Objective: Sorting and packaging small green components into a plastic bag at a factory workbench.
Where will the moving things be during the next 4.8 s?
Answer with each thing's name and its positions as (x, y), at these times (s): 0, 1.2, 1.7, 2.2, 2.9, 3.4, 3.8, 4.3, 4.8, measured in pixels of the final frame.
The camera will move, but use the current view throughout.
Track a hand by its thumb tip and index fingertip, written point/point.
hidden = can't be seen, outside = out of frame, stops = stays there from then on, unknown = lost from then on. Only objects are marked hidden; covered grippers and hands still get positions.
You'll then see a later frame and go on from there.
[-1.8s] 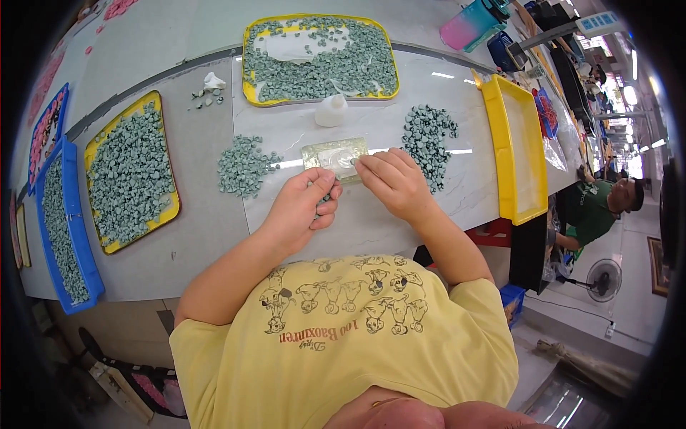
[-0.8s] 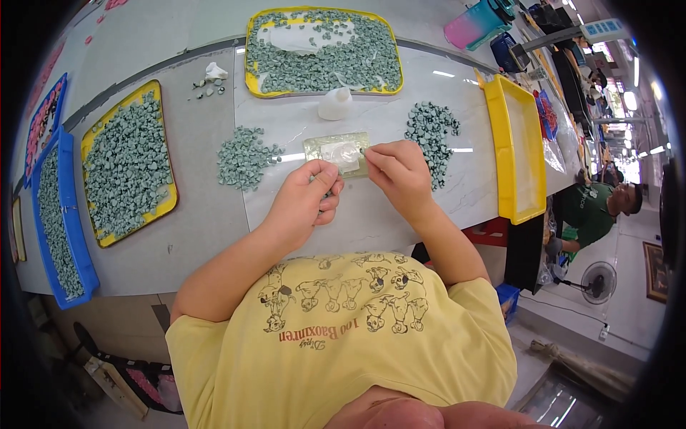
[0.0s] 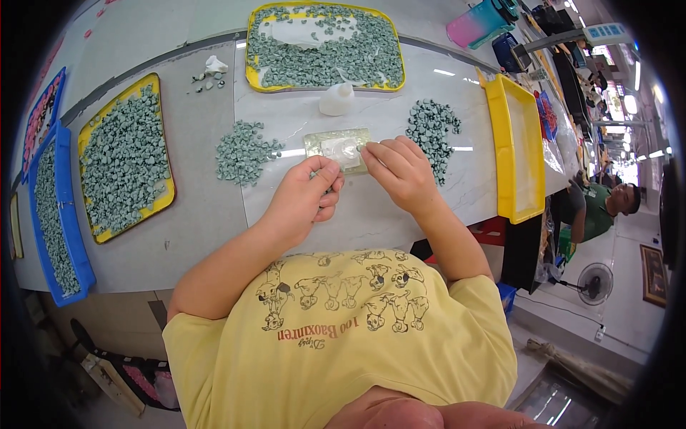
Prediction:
handful of small green components: hidden (322, 197) (310, 181) (308, 181) hidden hidden (341, 197) (318, 182) (331, 180)
small green component: (360, 148) (347, 171) (342, 172) (339, 174) hidden hidden hidden hidden hidden
right hand: (376, 167)/(370, 152) (358, 179)/(360, 170) (353, 181)/(350, 169) (352, 182)/(349, 169) (373, 176)/(375, 125) (375, 173)/(380, 122) (420, 149)/(416, 141) (407, 150)/(409, 143) (366, 182)/(363, 166)

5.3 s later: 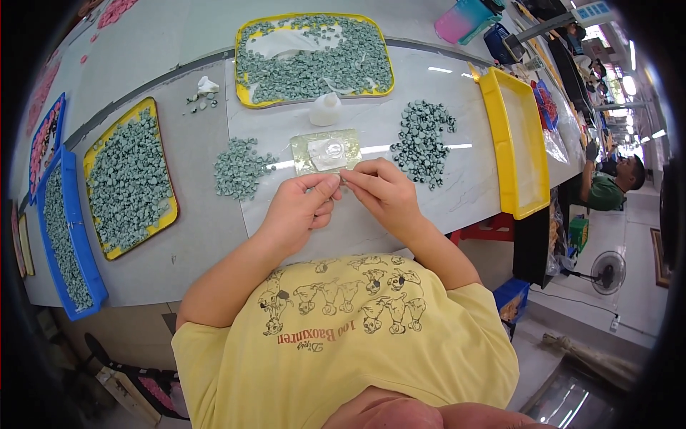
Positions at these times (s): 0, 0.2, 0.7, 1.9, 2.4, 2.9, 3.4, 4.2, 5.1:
handful of small green components: (310, 191) (304, 190) hidden hidden hidden (277, 196) (282, 199) hidden (286, 194)
small green component: (341, 177) (339, 177) (335, 152) (325, 167) (308, 178) (304, 186) (313, 183) (312, 185) hidden
left hand: (334, 179)/(343, 183) (329, 179)/(337, 181) (314, 174)/(324, 172) (296, 168)/(299, 195) (292, 170)/(299, 194) (293, 177)/(301, 197) (300, 184)/(308, 200) (298, 178)/(302, 205) (293, 163)/(302, 178)
right hand: (353, 185)/(346, 172) (351, 186)/(345, 173) (351, 167)/(341, 151) (330, 176)/(329, 171) (318, 188)/(311, 179) (313, 192)/(306, 186) (323, 190)/(317, 180) (325, 195)/(320, 181) (381, 147)/(379, 137)

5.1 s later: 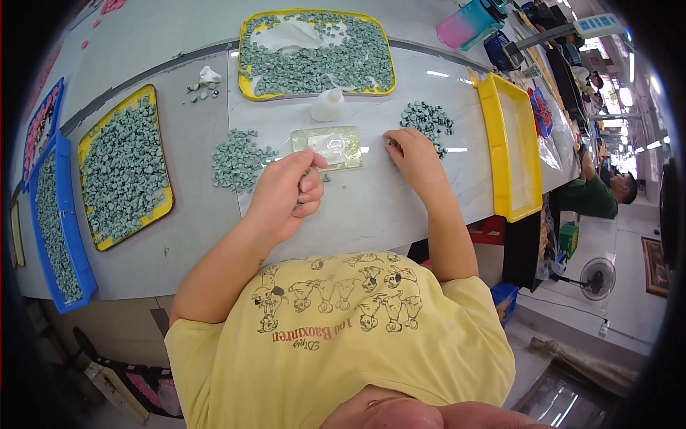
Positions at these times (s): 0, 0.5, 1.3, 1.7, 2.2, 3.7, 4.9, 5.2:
handful of small green components: (301, 184) (295, 176) (306, 191) (308, 188) (297, 186) (290, 191) (260, 203) (263, 201)
small green component: (388, 139) (367, 152) (357, 146) (339, 143) (342, 140) (321, 140) (274, 148) (280, 147)
left hand: (310, 154)/(319, 169) (295, 146)/(304, 148) (317, 167)/(330, 164) (315, 168)/(328, 167) (319, 170)/(324, 166) (307, 166)/(321, 173) (282, 199)/(292, 209) (284, 200)/(295, 206)
right hand: (391, 144)/(390, 135) (374, 156)/(374, 147) (363, 159)/(361, 147) (354, 160)/(345, 143) (352, 154)/(348, 139) (343, 152)/(327, 137) (298, 152)/(284, 140) (300, 158)/(284, 144)

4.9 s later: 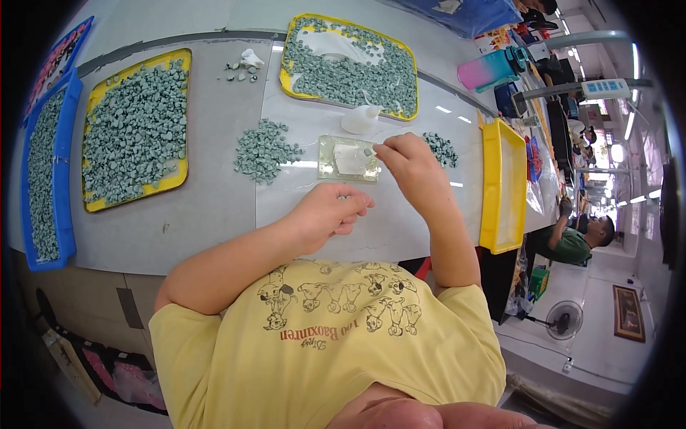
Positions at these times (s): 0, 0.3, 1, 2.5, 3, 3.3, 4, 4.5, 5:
small green component: (368, 152) (370, 152) (363, 148) (184, 76) hidden hidden hidden hidden hidden
crumpled white tissue: (251, 59) (251, 59) (251, 59) hidden (249, 53) (250, 55) (269, 49) (264, 53) (244, 58)
left hand: (368, 198)/(370, 208) (369, 199)/(372, 206) (360, 193)/(363, 203) (296, 197)/(308, 203) (293, 203)/(306, 209) (307, 208)/(319, 213) (351, 204)/(360, 211) (341, 203)/(352, 209) unknown
right hand: (387, 161)/(380, 148) (385, 166)/(375, 152) (373, 152)/(370, 145) (189, 73)/(189, 71) (203, 70)/(209, 65) (205, 68)/(216, 67) (267, 44)/(255, 38) (242, 53)/(239, 43) (204, 70)/(206, 53)

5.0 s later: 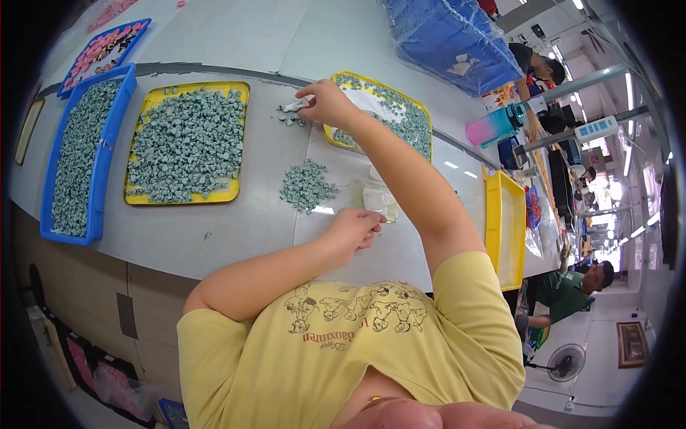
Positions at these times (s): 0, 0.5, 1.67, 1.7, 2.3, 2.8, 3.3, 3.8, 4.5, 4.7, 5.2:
handful of small green components: hidden hidden (450, 239) (448, 238) (458, 258) (464, 264) hidden hidden (418, 221) stops
crumpled white tissue: (297, 105) (315, 120) stops
right hand: (300, 112)/(301, 100) (416, 137)/(410, 132) (490, 238)/(491, 234) (488, 238)/(489, 233) (482, 246)/(482, 243) (488, 252)/(489, 250) (463, 248)/(469, 239) (449, 224)/(455, 216) (444, 221)/(447, 212) (443, 219)/(447, 211) (444, 216)/(441, 219)

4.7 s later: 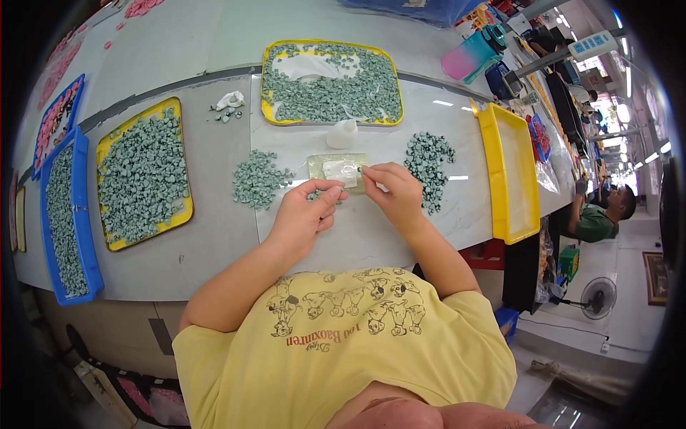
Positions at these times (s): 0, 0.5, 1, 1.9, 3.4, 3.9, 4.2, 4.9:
small green component: (359, 169) (351, 179) (335, 190) hidden hidden hidden hidden hidden
small green component: hidden hidden hidden hidden (344, 196) (350, 170) (346, 169) (349, 175)
left hand: (336, 186)/(340, 190) (324, 181)/(327, 193) (325, 181)/(322, 202) (333, 190)/(334, 208) (340, 195)/(346, 200) (331, 191)/(336, 194) (325, 187)/(335, 188) (322, 181)/(324, 198)
right hand: (366, 182)/(364, 170) (360, 178)/(358, 184) (343, 197)/(343, 189) (392, 176)/(386, 170) (356, 209)/(350, 196) (362, 183)/(356, 170) (360, 184)/(353, 167) (355, 182)/(353, 175)

